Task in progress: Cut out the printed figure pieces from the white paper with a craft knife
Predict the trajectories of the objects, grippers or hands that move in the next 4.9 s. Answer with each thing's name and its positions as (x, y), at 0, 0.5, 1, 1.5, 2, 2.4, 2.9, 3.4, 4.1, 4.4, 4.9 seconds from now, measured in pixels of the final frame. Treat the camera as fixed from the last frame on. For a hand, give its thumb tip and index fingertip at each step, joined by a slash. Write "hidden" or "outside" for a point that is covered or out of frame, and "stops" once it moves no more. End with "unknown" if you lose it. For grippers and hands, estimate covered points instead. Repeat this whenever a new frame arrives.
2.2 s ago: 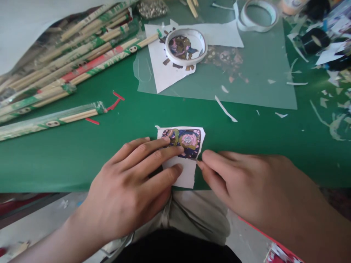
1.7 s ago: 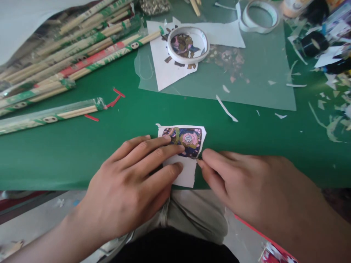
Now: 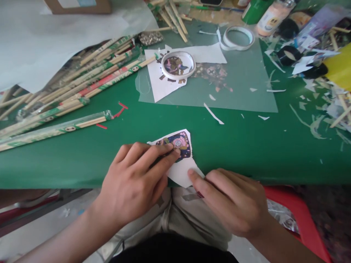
dark printed figure paper piece: (174, 146) (170, 149) (172, 154) (172, 154) (172, 155) (173, 155) (181, 167) (178, 164) (179, 164) stops
thin craft knife: (194, 197) (190, 199) (197, 201) (195, 203) (196, 206) (263, 156) (192, 152) (182, 150) (186, 151) (187, 151) (190, 152)
white paper offcut: (183, 172) (184, 176) (185, 178) (184, 179) (183, 182) (232, 134) (232, 122) stops
left hand: (166, 167)/(179, 154) (172, 167)/(179, 156) (167, 165)/(184, 157) (169, 165)/(183, 157) (167, 163)/(183, 156) (164, 162)/(178, 158) (173, 174)/(184, 160) (172, 173)/(179, 155) (173, 172)/(180, 155) (173, 174)/(181, 156) (173, 173)/(183, 155)
right hand: (201, 182)/(191, 172) (199, 187)/(187, 174) (206, 186)/(193, 176) (202, 188)/(192, 177) (202, 193)/(193, 180) (251, 149)/(247, 139) (199, 152)/(213, 164) (189, 150)/(206, 163) (201, 154)/(206, 166) (202, 155)/(207, 167) (208, 157)/(211, 168)

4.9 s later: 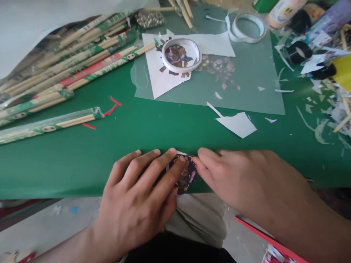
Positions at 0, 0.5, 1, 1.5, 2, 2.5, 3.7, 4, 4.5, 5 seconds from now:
dark printed figure paper piece: (184, 172) (185, 172) (185, 172) (184, 171) (184, 171) (189, 170) (183, 162) (179, 168) (192, 204) (198, 218)
thin craft knife: (192, 156) (196, 158) (198, 159) (201, 161) (208, 166) (222, 156) (192, 208) (187, 207) outside outside
left hand: (174, 182)/(186, 162) (174, 181)/(185, 161) (176, 182)/(188, 162) (177, 182)/(191, 161) (176, 181)/(192, 161) (176, 174)/(189, 174) (168, 188)/(184, 176) (174, 190)/(184, 179) (187, 221)/(196, 226) (189, 219)/(193, 229)
right hand: (212, 163)/(216, 176) (209, 163)/(219, 178) (216, 166)/(223, 181) (216, 170)/(223, 188) (219, 175)/(227, 194) (228, 161)/(243, 179) (194, 193)/(184, 179) (191, 196)/(183, 185) (217, 231)/(204, 224) (235, 256)/(230, 260)

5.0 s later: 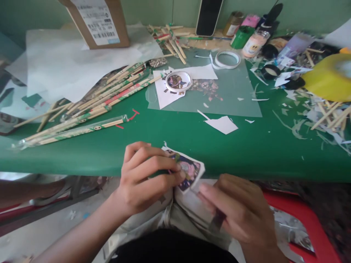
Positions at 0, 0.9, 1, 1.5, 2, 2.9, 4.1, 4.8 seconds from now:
dark printed figure paper piece: (184, 169) (170, 146) (169, 146) (170, 146) (171, 146) (168, 165) (182, 205) (181, 217)
thin craft knife: (217, 221) (183, 158) (182, 159) (184, 160) (188, 160) (182, 187) outside outside
left hand: (178, 169)/(180, 175) (164, 162)/(176, 156) (164, 161)/(176, 157) (164, 163)/(175, 156) (164, 163)/(175, 156) (164, 168)/(169, 168) (184, 209)/(184, 225) (178, 226)/(186, 256)
right hand: (205, 190)/(198, 184) (189, 156)/(201, 167) (190, 157)/(200, 168) (197, 161)/(199, 171) (194, 161)/(203, 170) (188, 177)/(177, 174) (209, 229)/(203, 241) (220, 252)/outside

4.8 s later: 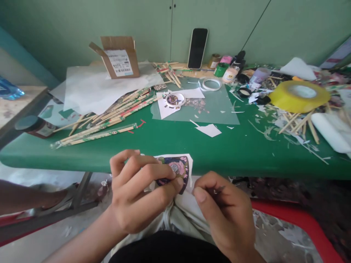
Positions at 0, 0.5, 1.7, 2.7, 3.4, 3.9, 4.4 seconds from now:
dark printed figure paper piece: (174, 172) (178, 163) (173, 164) (166, 141) stops
thin craft knife: (214, 193) (209, 167) (195, 156) (181, 148) (172, 155) (173, 151) (173, 151)
left hand: (172, 175)/(177, 189) (176, 168)/(179, 180) (176, 155)/(177, 162) (159, 146)/(168, 149) (155, 157)/(161, 159) (154, 156)/(166, 152) (155, 159)/(164, 156)
right hand: (195, 186)/(197, 203) (191, 167)/(199, 185) (180, 162)/(192, 174) (183, 149)/(193, 157) (177, 152)/(183, 160) (176, 149)/(172, 147) (176, 151)/(169, 144)

